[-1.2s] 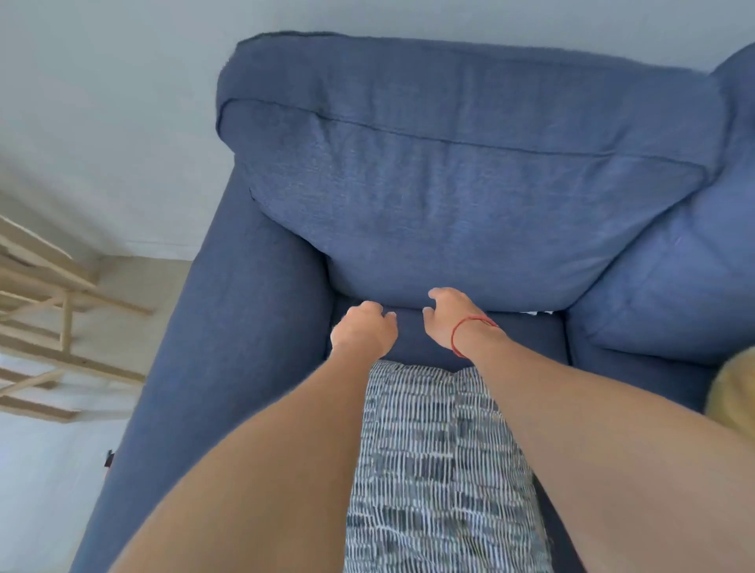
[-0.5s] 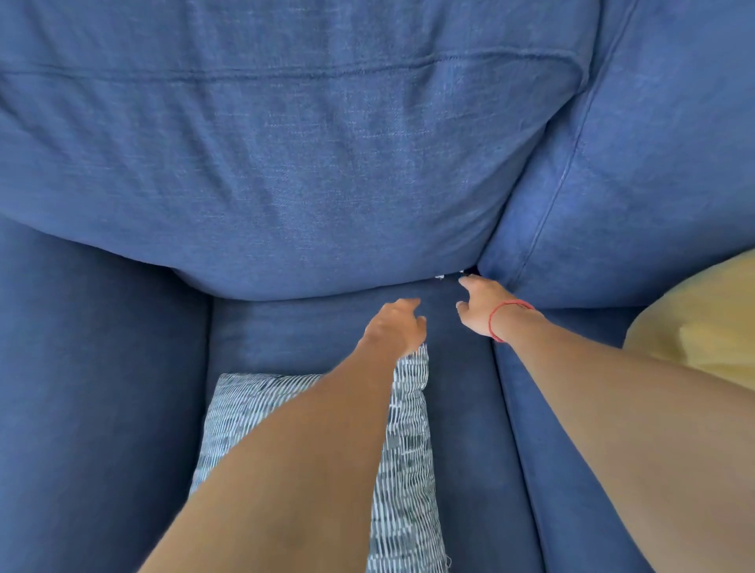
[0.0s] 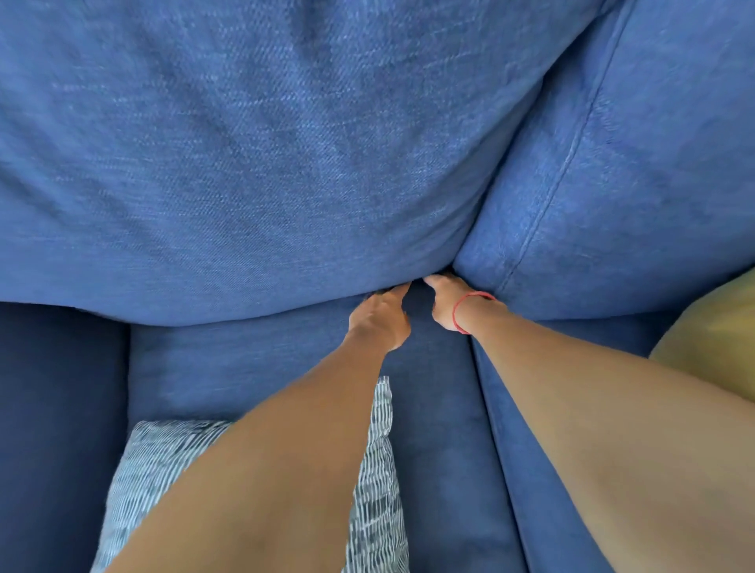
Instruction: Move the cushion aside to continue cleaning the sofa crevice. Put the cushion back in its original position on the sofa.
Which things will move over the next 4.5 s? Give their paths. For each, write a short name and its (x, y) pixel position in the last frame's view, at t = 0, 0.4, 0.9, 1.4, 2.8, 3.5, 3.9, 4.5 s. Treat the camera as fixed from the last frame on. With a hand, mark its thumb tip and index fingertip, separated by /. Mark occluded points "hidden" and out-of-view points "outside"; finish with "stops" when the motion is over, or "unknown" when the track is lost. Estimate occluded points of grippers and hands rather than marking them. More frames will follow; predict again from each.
striped black-and-white cushion: (368, 514) (368, 514) (368, 514) (368, 514) (368, 514) (368, 514) (368, 514) (357, 474)
small white paper scrap: (407, 279) (408, 281) (410, 283) (342, 314) outside hidden hidden hidden
small white paper scrap: hidden hidden hidden (396, 295) outside hidden hidden hidden
left hand: (404, 309)/(406, 269) (412, 308)/(406, 271) (411, 309)/(405, 278) (339, 317)/(330, 319) outside outside (100, 519)/(101, 492) (206, 475)/(126, 481)
right hand: (445, 308)/(420, 270) (446, 301)/(424, 273) (442, 303)/(426, 284) (400, 296)/(400, 292) outside outside (185, 450)/(208, 400) (292, 449)/(376, 393)

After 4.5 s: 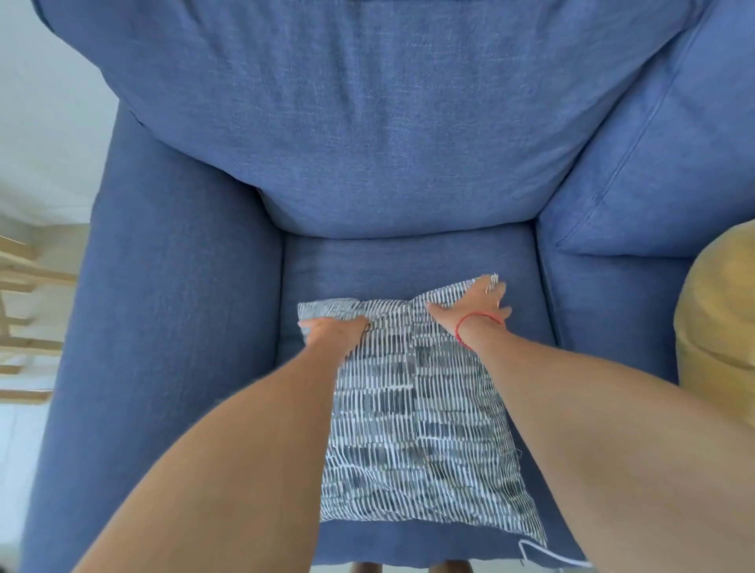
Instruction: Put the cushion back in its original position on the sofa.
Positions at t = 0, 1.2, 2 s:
striped black-and-white cushion: (415, 408) (390, 243) (403, 226)
left hand: (366, 319)/(303, 323) (310, 184)/(278, 191) (344, 152)/(267, 156)
right hand: (429, 306)/(486, 281) (424, 129)/(465, 125) (475, 123)/(548, 134)

